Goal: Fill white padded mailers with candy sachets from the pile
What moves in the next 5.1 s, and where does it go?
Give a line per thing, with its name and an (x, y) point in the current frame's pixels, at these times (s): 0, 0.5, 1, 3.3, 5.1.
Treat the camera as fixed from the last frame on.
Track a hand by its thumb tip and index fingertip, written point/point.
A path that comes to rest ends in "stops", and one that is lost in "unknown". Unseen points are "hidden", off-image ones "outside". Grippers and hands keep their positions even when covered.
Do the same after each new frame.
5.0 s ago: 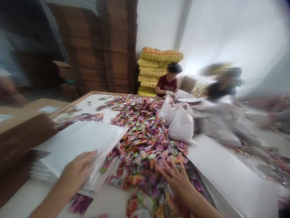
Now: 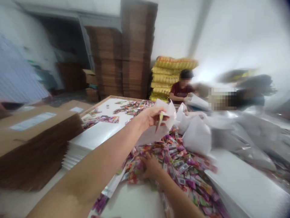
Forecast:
white padded mailer: hidden (161, 136) (153, 143) (141, 148) hidden

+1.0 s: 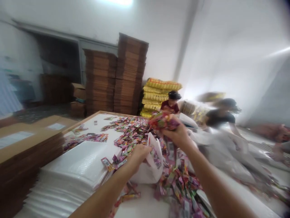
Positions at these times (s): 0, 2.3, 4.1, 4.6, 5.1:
white padded mailer: (149, 163) (134, 171) hidden hidden hidden
left hand: (153, 149)/(149, 155) (144, 198)/(139, 211) unknown
right hand: (164, 131)/(165, 121) (149, 178)/(150, 172) unknown

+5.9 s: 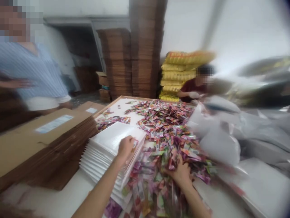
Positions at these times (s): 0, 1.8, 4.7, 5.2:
white padded mailer: (116, 140) hidden (183, 167) (176, 171)
handful of candy sachets: (174, 160) (180, 179) hidden hidden
right hand: (169, 168)/(183, 156) (192, 194)/(186, 171) (174, 147)/(171, 146) (178, 158)/(175, 156)

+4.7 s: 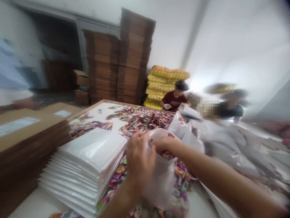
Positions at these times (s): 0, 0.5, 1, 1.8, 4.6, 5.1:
white padded mailer: (161, 171) (156, 176) (158, 175) (161, 158) hidden (207, 134)
left hand: (152, 148)/(151, 135) (138, 152)/(144, 142) (147, 157)/(151, 144) (153, 150)/(151, 135) (150, 194)/(153, 173) (148, 173)/(144, 159)
right hand: (154, 150)/(152, 150) (157, 158)/(154, 157) (148, 153)/(150, 155) (175, 214)/(168, 187) unknown

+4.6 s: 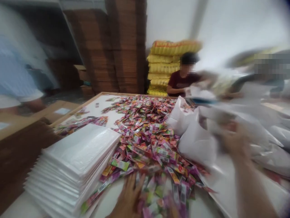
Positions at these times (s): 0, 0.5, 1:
left hand: (140, 200)/(144, 176) (139, 175)/(135, 159) (120, 171)/(120, 173)

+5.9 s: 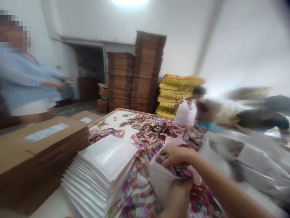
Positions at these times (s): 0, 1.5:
left hand: (194, 170)/(200, 180) (158, 165)/(162, 148)

